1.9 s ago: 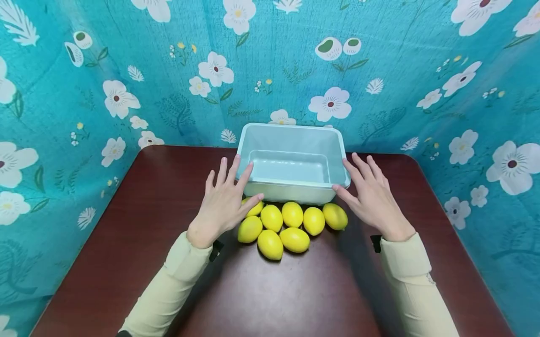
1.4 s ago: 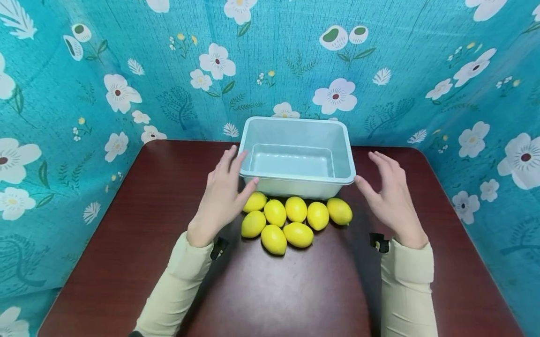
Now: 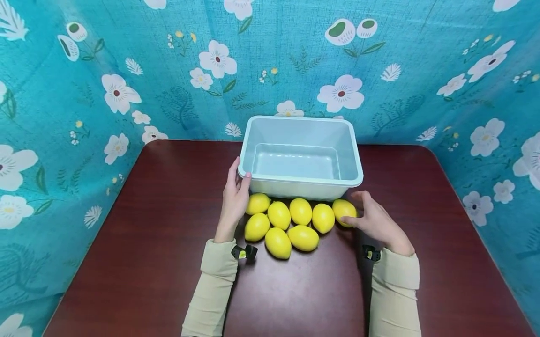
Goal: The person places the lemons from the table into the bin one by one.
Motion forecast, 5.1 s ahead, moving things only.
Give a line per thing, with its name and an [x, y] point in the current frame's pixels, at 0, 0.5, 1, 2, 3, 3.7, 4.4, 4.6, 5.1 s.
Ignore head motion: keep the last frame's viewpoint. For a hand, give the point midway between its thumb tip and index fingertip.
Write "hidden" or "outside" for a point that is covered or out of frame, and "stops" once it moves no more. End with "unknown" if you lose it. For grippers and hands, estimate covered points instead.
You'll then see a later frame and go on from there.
yellow lemon: [344, 213] [345, 212] [350, 213] [358, 211] [358, 207] [363, 200] [388, 190] [391, 187] [385, 182]
right hand: [352, 206] [349, 210] [354, 211] [361, 210] [360, 207] [365, 199] [388, 185] [392, 181] [387, 177]

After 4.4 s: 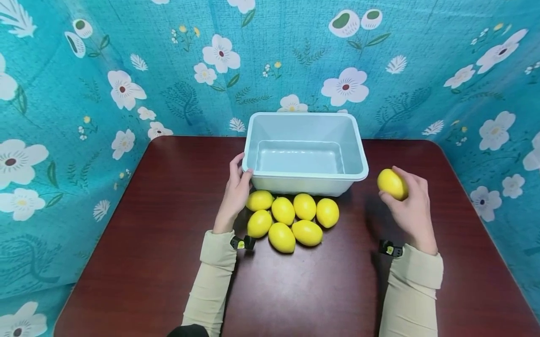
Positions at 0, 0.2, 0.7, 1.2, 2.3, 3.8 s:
yellow lemon: [392, 184] [394, 181] [388, 176] [387, 172] [364, 165] [344, 159]
right hand: [393, 180] [396, 176] [392, 171] [389, 170] [366, 164] [345, 159]

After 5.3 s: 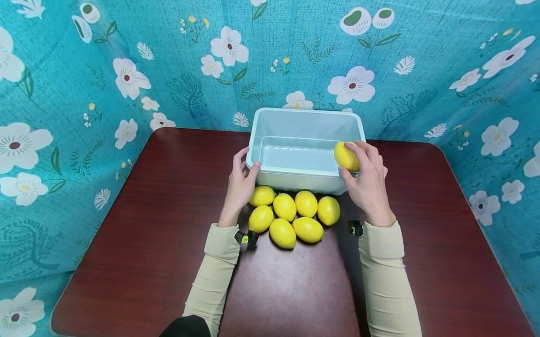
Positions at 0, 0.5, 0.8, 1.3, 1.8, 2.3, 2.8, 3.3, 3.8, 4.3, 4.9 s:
yellow lemon: [348, 156] [347, 161] [347, 160] [280, 156] stops
left hand: [257, 156] [257, 156] [258, 156] [258, 156] [258, 156] [258, 156] [258, 157] [257, 156] [255, 156] [253, 173] [273, 207]
right hand: [347, 157] [347, 159] [347, 159] [353, 159] [357, 159] [362, 160] [358, 162] [355, 162] stops

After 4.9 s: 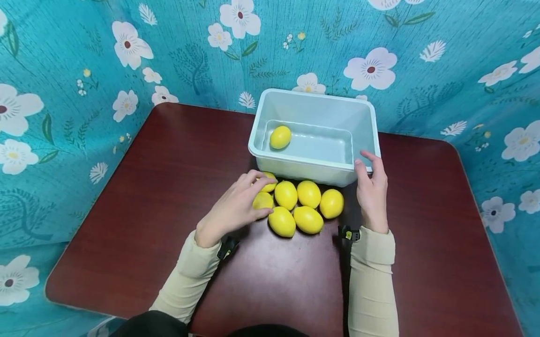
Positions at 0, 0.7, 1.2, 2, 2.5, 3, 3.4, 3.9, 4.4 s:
yellow lemon: [262, 203] [263, 205] [260, 206] [250, 211] [249, 212] [250, 213] [250, 213] [251, 217] [253, 212]
left hand: [277, 197] [275, 210] [270, 219] [255, 215] [256, 215] [256, 216] [260, 219] [260, 218] [261, 214]
right hand: [365, 156] [365, 155] [366, 157] [367, 157] [368, 156] [376, 154] stops

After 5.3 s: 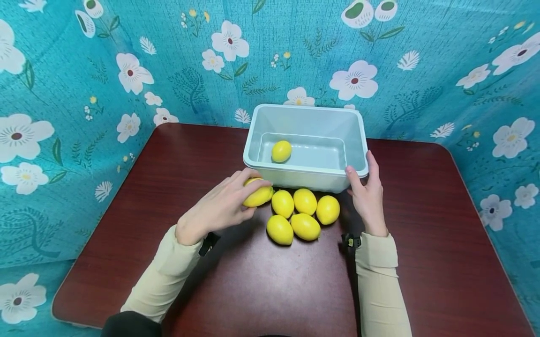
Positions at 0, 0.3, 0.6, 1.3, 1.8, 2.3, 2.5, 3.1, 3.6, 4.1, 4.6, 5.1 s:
yellow lemon: [256, 192] [261, 184] [266, 174] [269, 157] [269, 149] [270, 143] [272, 145] [275, 145] [273, 145] [327, 157] stops
left hand: [266, 198] [270, 191] [273, 181] [271, 158] [273, 151] [275, 148] [277, 149] [279, 150] [277, 150] [274, 151] [270, 155] [268, 163]

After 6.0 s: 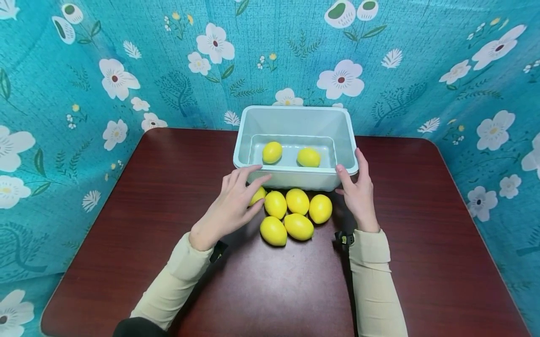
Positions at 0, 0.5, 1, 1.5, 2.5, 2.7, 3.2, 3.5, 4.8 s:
left hand: [270, 189] [279, 204] [284, 222] [286, 234] [280, 241] [276, 240] stops

